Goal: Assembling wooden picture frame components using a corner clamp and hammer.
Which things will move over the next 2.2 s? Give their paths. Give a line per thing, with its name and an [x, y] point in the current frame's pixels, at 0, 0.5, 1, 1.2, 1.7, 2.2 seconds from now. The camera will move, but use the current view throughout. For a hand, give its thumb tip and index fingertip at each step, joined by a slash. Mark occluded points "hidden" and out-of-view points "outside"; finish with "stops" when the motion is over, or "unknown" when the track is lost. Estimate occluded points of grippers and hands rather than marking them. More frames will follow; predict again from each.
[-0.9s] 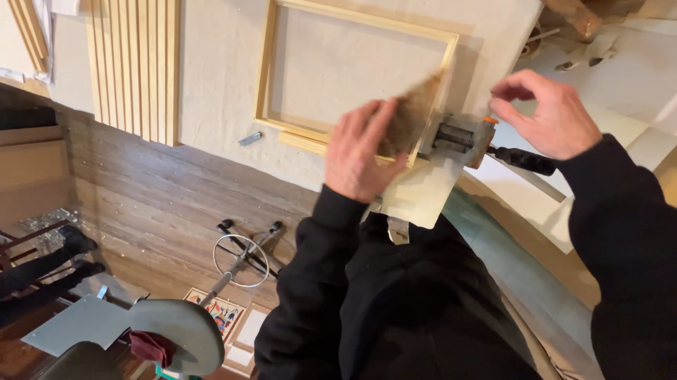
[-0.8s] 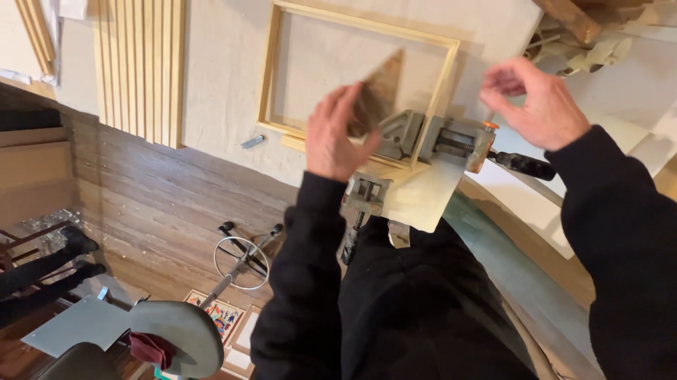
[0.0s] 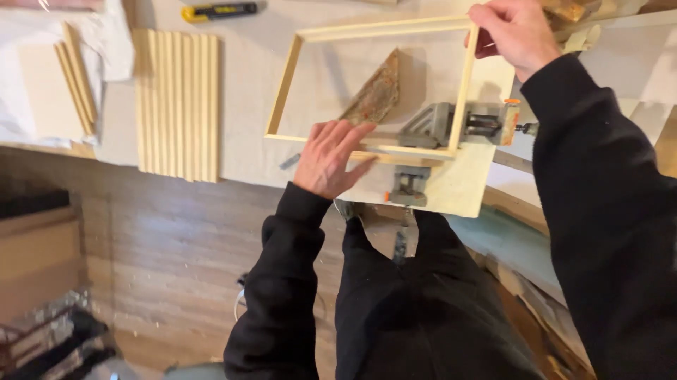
light wooden picture frame: [376, 89] [287, 148] [227, 210] [224, 213] [228, 220] [225, 207]
left hand: [371, 153]/[368, 121] [247, 148]/[225, 100] [230, 203]/[185, 167] [229, 206]/[188, 173] [240, 222]/[198, 192] [245, 204]/[203, 180]
right hand: [475, 11]/[469, 23] [413, 105]/[408, 85] [271, 173]/[271, 105] [302, 135]/[298, 82] [305, 277]/[238, 180] [316, 328]/[287, 187]

